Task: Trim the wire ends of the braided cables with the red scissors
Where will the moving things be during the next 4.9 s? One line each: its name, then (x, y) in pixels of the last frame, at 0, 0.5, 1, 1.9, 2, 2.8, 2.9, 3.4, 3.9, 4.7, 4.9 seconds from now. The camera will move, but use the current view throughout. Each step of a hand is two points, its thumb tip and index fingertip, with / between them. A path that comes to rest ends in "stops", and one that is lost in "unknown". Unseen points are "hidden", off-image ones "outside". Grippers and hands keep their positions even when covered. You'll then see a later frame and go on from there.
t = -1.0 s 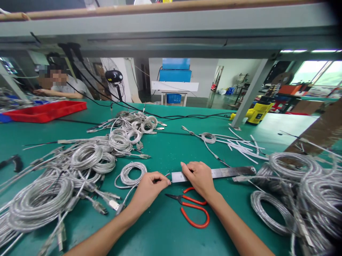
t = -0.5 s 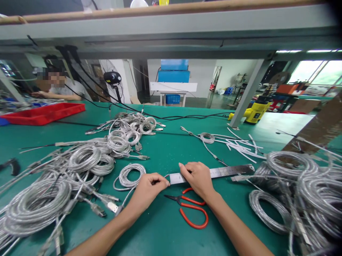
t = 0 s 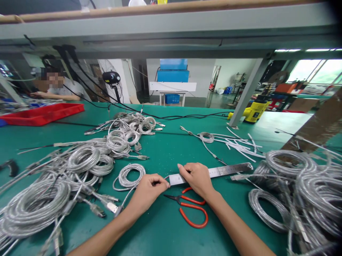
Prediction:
red-handled scissors: (186, 206) (186, 206) (186, 206) (185, 207) (181, 199) (173, 187) stops
left hand: (168, 183)/(171, 190) (169, 184)/(172, 190) (167, 176)/(170, 179) (162, 167)/(163, 167) stops
right hand: (180, 165)/(188, 178) (180, 164)/(188, 179) (183, 161)/(188, 175) (203, 210)/(190, 202) (199, 201)/(190, 197) (164, 183)/(174, 189) (164, 182)/(174, 189) (164, 182)/(174, 189) (164, 182)/(177, 190) (164, 182)/(175, 189) (164, 181)/(175, 187)

